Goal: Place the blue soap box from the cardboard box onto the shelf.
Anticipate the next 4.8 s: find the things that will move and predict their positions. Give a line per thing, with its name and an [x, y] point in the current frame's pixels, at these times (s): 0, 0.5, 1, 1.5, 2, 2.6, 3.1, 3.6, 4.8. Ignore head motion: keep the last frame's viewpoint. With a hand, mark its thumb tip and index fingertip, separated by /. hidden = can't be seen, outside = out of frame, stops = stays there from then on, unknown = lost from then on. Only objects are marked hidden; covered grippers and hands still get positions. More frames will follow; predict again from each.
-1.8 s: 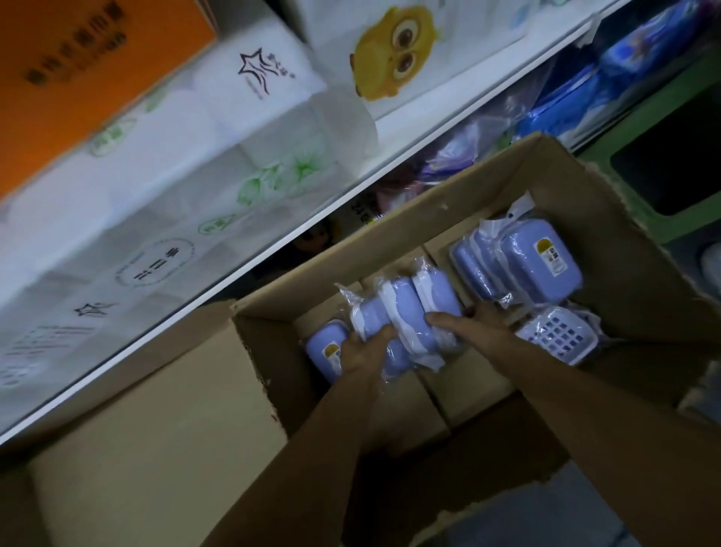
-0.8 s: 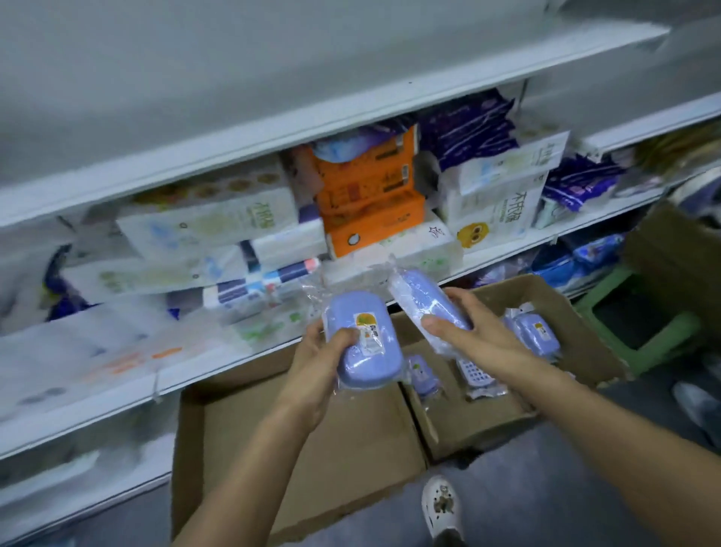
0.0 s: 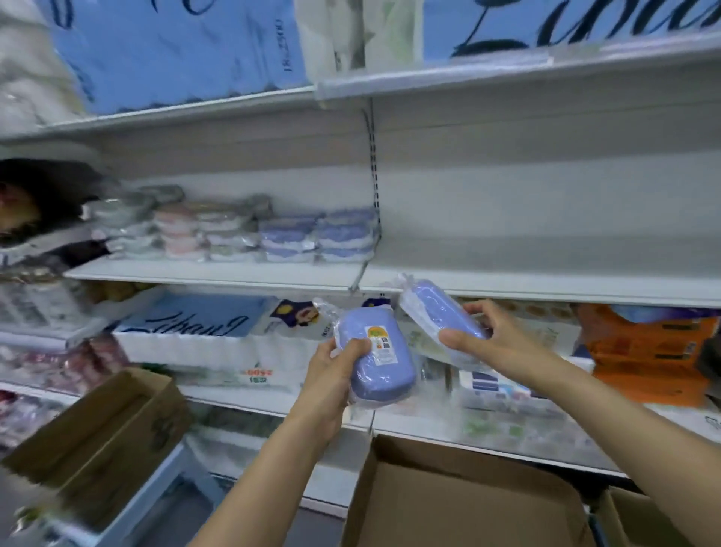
blue soap box in plastic wrap: [442, 318] [312, 201] [295, 203] stops
blue soap box in plastic wrap: [375, 353] [265, 247] [252, 223] [274, 159] [346, 194] [348, 201] stops
left hand: [369, 346]/[363, 338] [255, 238]/[259, 241] [242, 214]/[248, 218] [278, 176]/[275, 164] [300, 203]/[301, 192] [304, 190]/[304, 176] [459, 333]/[460, 289] [715, 530]/[711, 465] outside
right hand: [440, 333]/[457, 310] [301, 211]/[323, 193] [290, 212]/[300, 195] [258, 157]/[274, 141] [338, 206]/[342, 183] [340, 195]/[343, 176] [518, 354]/[536, 323] outside outside

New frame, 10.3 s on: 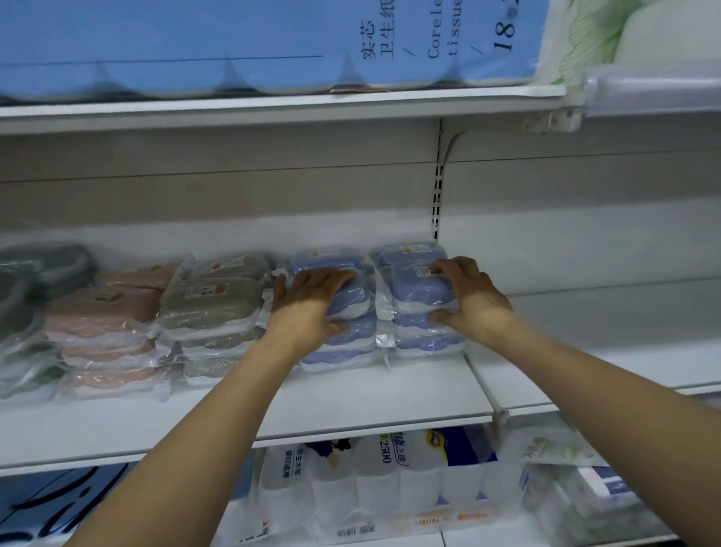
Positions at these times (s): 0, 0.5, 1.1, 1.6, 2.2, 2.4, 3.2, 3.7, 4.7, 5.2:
blue soap box in plastic wrap: hidden hidden hidden outside outside outside outside outside outside [616, 305]
blue soap box in plastic wrap: hidden hidden hidden outside outside outside outside outside outside [512, 388]
left hand: [349, 322]/[350, 270] [445, 366]/[423, 305] outside outside outside outside outside outside outside [575, 396]/[462, 348]
right hand: [432, 315]/[434, 267] [516, 356]/[516, 306] outside outside outside outside outside outside outside [690, 293]/[675, 328]

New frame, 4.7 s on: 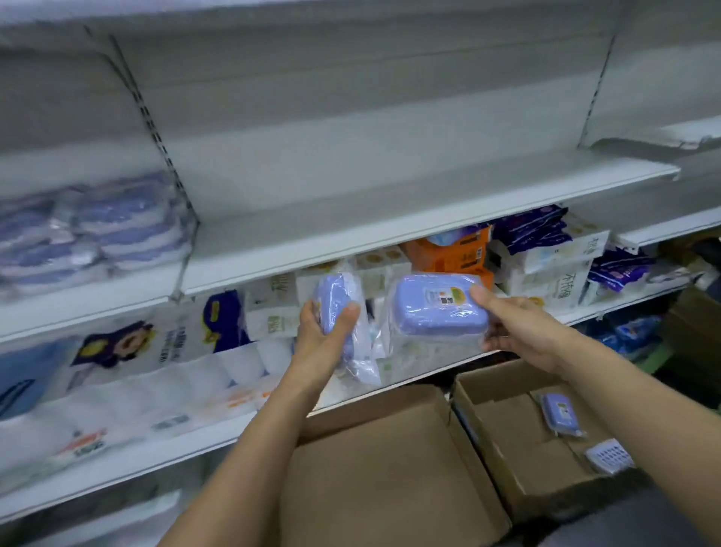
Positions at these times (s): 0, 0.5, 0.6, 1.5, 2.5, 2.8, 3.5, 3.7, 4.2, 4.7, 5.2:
blue soap box in plastic wrap: [439, 306] [206, 191] [150, 172] outside [29, 178] [14, 182] stops
blue soap box in plastic wrap: [340, 312] [87, 260] [21, 243] outside [109, 171] [111, 164] stops
left hand: [357, 302]/[321, 294] [71, 249]/[37, 237] outside outside [18, 187]/[14, 168] [33, 171]/[17, 140] [393, 364]/[386, 304] [489, 419]/[487, 359] [559, 406]/[540, 380] [557, 409]/[549, 404] [561, 414]/[541, 418]
right hand: [469, 288]/[461, 315] [222, 171]/[227, 200] [162, 148]/[174, 179] outside [118, 181]/[112, 157] [100, 159]/[97, 123] [467, 373]/[474, 309] [585, 418]/[596, 359] [652, 415]/[656, 397] [634, 420]/[632, 418] [616, 449]/[590, 424]

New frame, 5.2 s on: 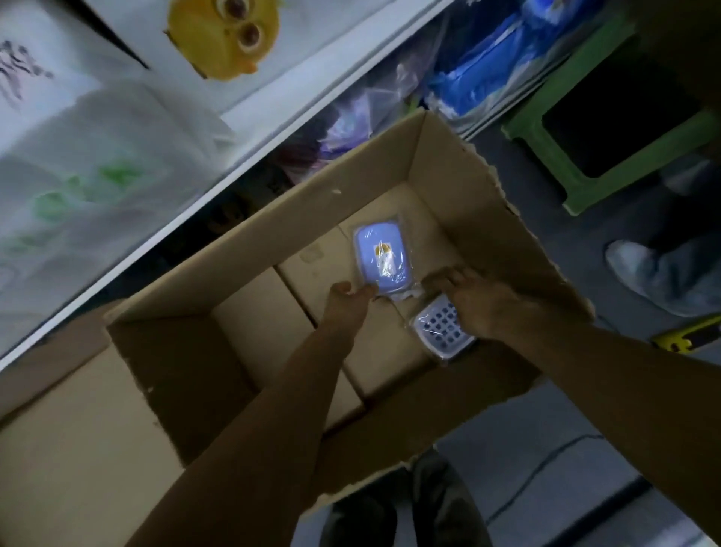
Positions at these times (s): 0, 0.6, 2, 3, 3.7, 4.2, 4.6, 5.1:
blue soap box in plastic wrap: [382, 257] [364, 266] hidden hidden hidden hidden hidden hidden
left hand: [376, 284]/[351, 286] [391, 267]/[359, 281] unknown
right hand: [459, 321]/[428, 278] [448, 308]/[437, 280] unknown

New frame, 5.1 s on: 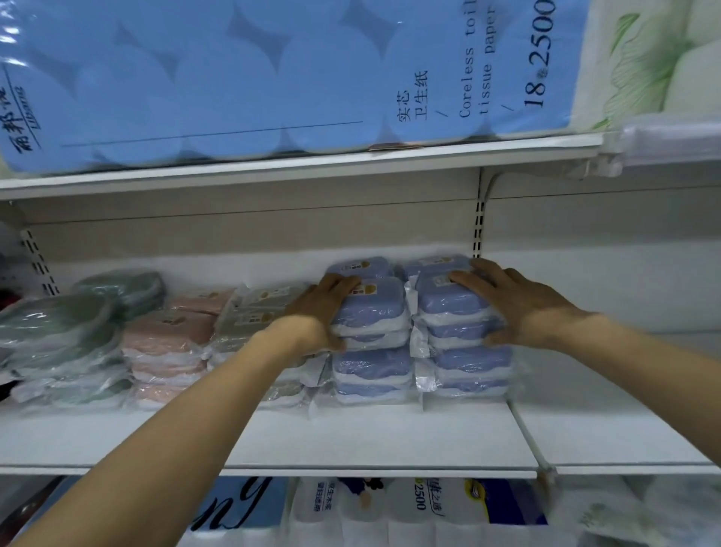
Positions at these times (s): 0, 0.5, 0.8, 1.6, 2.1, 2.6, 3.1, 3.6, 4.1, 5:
blue soap box in plastic wrap: [454, 297] [457, 297] [463, 295] stops
left hand: [345, 349]/[357, 277] [376, 299]/[345, 259] [385, 300]/[370, 266] [385, 297]/[356, 278] [373, 308]/[348, 280] [358, 300]/[336, 281] [359, 306]/[347, 281] [367, 377]/[362, 284] [364, 299]/[365, 279] [389, 306]/[388, 279]
right hand: [481, 342]/[453, 269] [446, 310]/[449, 253] [450, 312]/[454, 262] [462, 335]/[453, 271] [417, 366]/[423, 355] [417, 334]/[411, 328] [441, 379]/[422, 364] [487, 375]/[458, 290] [473, 301]/[473, 259] [462, 323]/[445, 287]

